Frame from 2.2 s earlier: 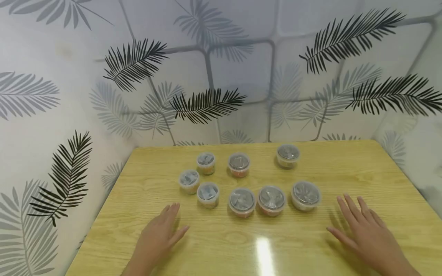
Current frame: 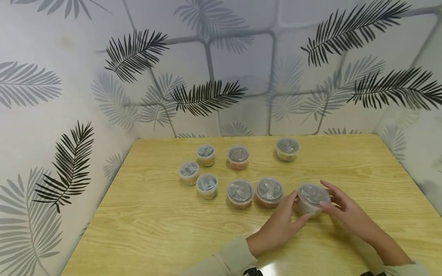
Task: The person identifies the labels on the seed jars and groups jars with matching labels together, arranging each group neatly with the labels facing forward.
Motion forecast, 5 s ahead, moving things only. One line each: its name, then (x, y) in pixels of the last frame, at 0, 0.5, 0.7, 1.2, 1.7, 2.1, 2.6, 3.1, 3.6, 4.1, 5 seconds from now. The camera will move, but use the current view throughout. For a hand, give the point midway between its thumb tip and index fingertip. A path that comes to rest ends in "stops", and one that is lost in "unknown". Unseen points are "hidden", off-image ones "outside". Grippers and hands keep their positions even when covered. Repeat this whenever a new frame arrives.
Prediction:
clear seed jar with yellow label: (313, 199) (307, 190) (297, 186) (283, 190) (281, 193) (280, 192) (279, 193) (280, 195) stops
left hand: (299, 196) (293, 187) (285, 184) (272, 185) (273, 187) (268, 184) (266, 184) (271, 186) (268, 187) stops
right hand: (314, 187) (310, 179) (301, 177) (288, 178) (282, 183) (285, 181) (286, 183) (284, 184) (287, 186) stops

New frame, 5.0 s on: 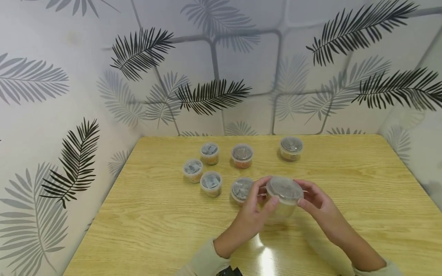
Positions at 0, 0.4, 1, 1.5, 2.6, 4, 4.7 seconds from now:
clear seed jar with yellow label: (284, 195) (283, 195) (283, 200) (283, 196) (285, 200) (317, 198) (327, 203)
left hand: (271, 184) (270, 184) (275, 189) (269, 184) (272, 187) (304, 189) (315, 193)
right hand: (291, 186) (292, 187) (286, 189) (292, 187) (293, 188) (321, 188) (328, 192)

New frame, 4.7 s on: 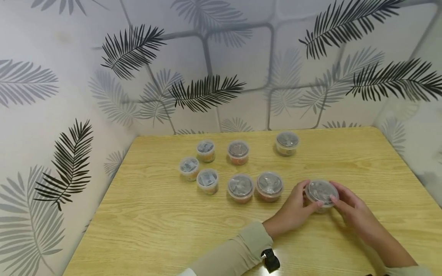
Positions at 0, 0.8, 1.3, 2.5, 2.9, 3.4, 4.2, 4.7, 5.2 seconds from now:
clear seed jar with yellow label: (321, 195) (331, 182) (334, 177) stops
clear seed jar with red label: (269, 187) (269, 187) (269, 187) (269, 187) (269, 187) (269, 187) (274, 185) (280, 182) (277, 181)
left hand: (309, 186) (320, 176) (323, 171) (320, 172) (302, 170) (263, 188) (266, 187) (270, 184) (268, 180)
right hand: (323, 185) (332, 173) (336, 168) (345, 165) (339, 163) (294, 173) (279, 176) (289, 177) (286, 175)

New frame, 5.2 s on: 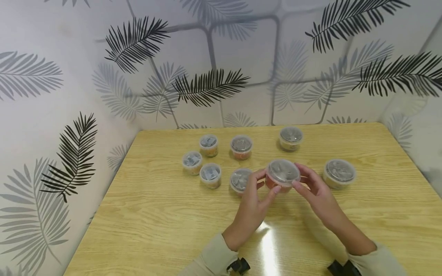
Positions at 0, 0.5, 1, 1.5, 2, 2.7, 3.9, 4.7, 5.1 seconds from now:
clear seed jar with red label: (282, 176) (273, 172) (259, 169) (252, 169) (223, 165) (169, 166) (158, 169) stops
left hand: (272, 175) (263, 169) (254, 165) (249, 165) (222, 162) (172, 164) (159, 167) (216, 176) (238, 181)
right hand: (290, 171) (281, 167) (272, 165) (268, 163) (256, 170) (242, 176) (244, 174) (250, 177) (250, 177)

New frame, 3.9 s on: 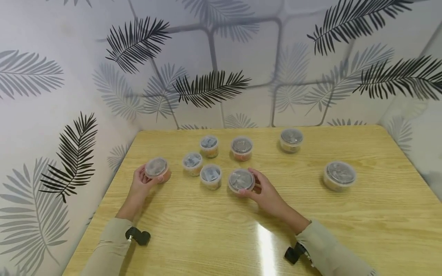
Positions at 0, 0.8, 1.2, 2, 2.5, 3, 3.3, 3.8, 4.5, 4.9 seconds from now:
clear seed jar with red label: (241, 182) (247, 185) (247, 186) (244, 188) (246, 189) (249, 188) (247, 185) (248, 186) stops
left hand: (159, 167) (217, 177) (238, 183) (237, 179) (242, 179) (241, 176) stops
right hand: (244, 176) (250, 179) (251, 179) (254, 177) (254, 177) (257, 175) (261, 174) stops

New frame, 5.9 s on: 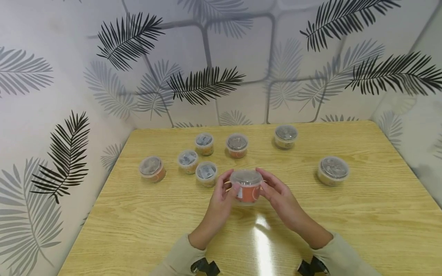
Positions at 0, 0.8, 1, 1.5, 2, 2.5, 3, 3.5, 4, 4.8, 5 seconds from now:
clear seed jar with red label: (247, 186) (247, 190) (248, 190) (243, 190) (217, 184) (171, 179) (131, 167) (120, 165) (124, 169) (128, 168) (128, 168)
clear seed jar with red label: (237, 146) (237, 146) (237, 146) (237, 146) (237, 146) (237, 146) (236, 145) (236, 145) (237, 147) (239, 152) (241, 155)
left hand: (235, 174) (242, 177) (241, 177) (238, 180) (213, 175) (169, 172) (132, 163) (122, 161) (127, 163) (132, 161) (127, 159)
right hand: (257, 173) (253, 177) (253, 177) (250, 179) (246, 159) (241, 141) (238, 140) (238, 139) (239, 142) (241, 146) (243, 149)

